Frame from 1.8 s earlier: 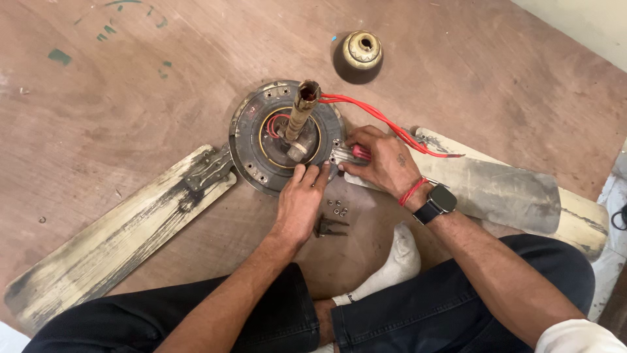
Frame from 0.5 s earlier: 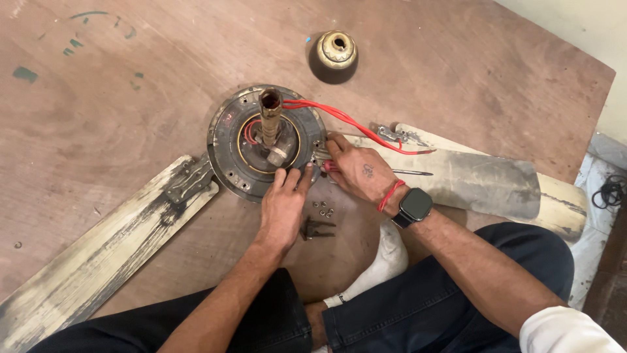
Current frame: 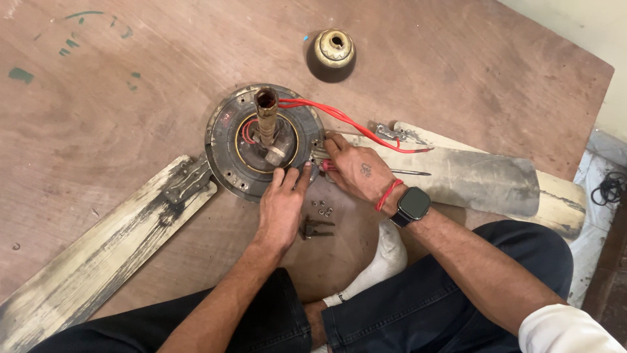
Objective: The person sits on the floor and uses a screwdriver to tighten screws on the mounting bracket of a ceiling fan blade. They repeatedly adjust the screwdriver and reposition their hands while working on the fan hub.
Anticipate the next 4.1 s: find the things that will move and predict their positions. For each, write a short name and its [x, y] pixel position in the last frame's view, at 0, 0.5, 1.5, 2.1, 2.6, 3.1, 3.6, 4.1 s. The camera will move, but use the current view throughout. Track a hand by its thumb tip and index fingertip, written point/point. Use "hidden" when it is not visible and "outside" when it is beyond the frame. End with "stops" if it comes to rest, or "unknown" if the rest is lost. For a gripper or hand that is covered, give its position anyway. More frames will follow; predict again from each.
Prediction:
left hand: [292, 198]/[306, 164] [292, 200]/[306, 164] [419, 242]/[398, 198] [422, 229]/[402, 188] [421, 224]/[404, 187] [422, 225]/[406, 188] [422, 226]/[406, 187] [421, 223]/[405, 182]

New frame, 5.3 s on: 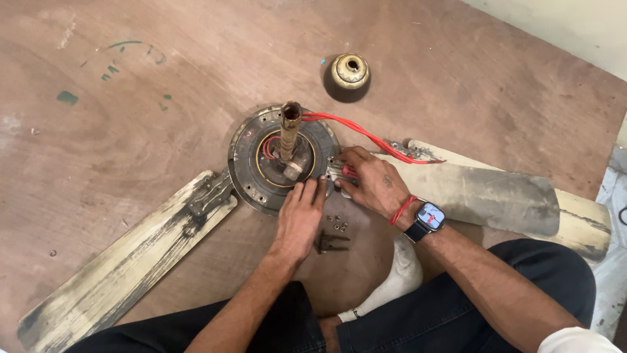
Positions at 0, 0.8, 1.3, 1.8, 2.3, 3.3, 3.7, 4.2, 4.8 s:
red-handled screwdriver: [350, 172] [350, 172] [349, 220] [342, 221] [349, 206] [349, 162] stops
right hand: [339, 184]/[342, 159] [339, 185]/[341, 157] [353, 222]/[355, 220] [352, 223]/[346, 219] [350, 221]/[352, 206] [341, 169]/[333, 151] stops

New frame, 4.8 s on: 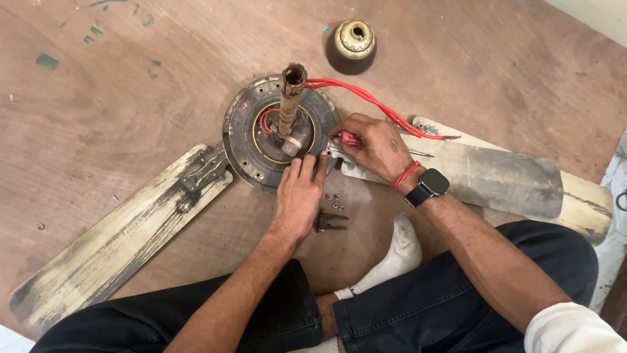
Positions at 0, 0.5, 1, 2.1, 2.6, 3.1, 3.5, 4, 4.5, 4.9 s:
red-handled screwdriver: [350, 139] [349, 140] [345, 142] [338, 149] [336, 149] [337, 147] [336, 148] [335, 148] [342, 144] [346, 143]
left hand: [312, 187]/[322, 152] [312, 186]/[321, 152] [313, 203]/[323, 155] [436, 205]/[420, 171] [437, 205]/[432, 175] [436, 203]/[415, 178] [437, 204]/[420, 179] [436, 204]/[417, 174] [368, 191]/[353, 165] [328, 195]/[326, 158]

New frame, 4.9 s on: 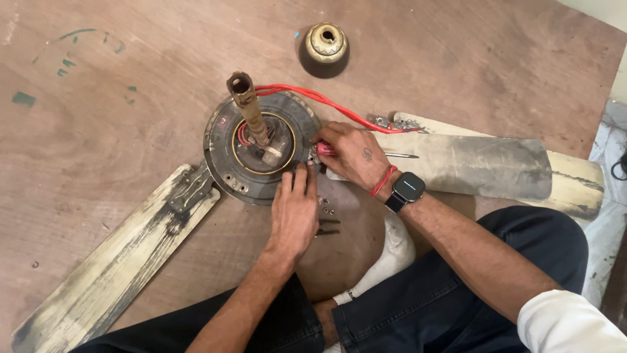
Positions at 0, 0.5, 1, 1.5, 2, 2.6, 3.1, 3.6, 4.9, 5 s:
left hand: [315, 202]/[309, 165] [318, 201]/[311, 169] [317, 201]/[309, 167] [324, 199]/[312, 165] [367, 223]/[389, 185] [369, 226]/[399, 183] [395, 219]/[392, 170] [418, 204]/[395, 173] [396, 216]/[364, 176] [364, 214]/[337, 179]

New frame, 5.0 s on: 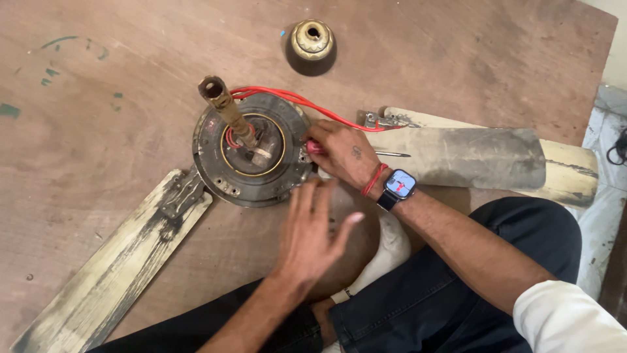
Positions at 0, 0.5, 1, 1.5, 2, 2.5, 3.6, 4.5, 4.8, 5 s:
red-handled screwdriver: [315, 147] [321, 139] [325, 136] [320, 152] [317, 150] [320, 141] [319, 144] stops
left hand: [358, 214]/[330, 179] [318, 209]/[302, 165] [298, 206]/[300, 169] stops
right hand: [310, 150]/[311, 139] [304, 147]/[305, 132] [321, 140]/[320, 111] [307, 155]/[301, 143] [302, 153]/[298, 144] [307, 149]/[302, 136] [303, 152]/[301, 141] [300, 153]/[301, 145] stops

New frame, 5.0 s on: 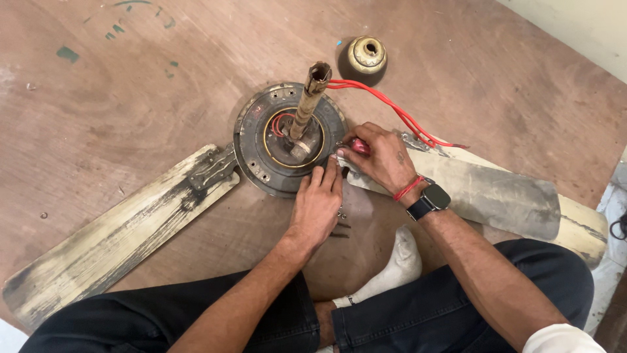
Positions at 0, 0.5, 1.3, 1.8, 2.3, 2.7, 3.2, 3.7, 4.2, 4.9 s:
left hand: [328, 204]/[335, 165] [327, 203]/[335, 166] [328, 202]/[335, 167] [327, 202]/[335, 166] [328, 202]/[335, 166] [327, 201]/[334, 166] [324, 195]/[329, 161] [324, 192]/[329, 165] stops
right hand: [341, 153]/[347, 142] [346, 153]/[347, 144] [347, 153]/[344, 144] [348, 158]/[342, 143] [351, 149]/[346, 140] [350, 148]/[345, 136] [358, 148]/[354, 139] [350, 167]/[355, 146] stops

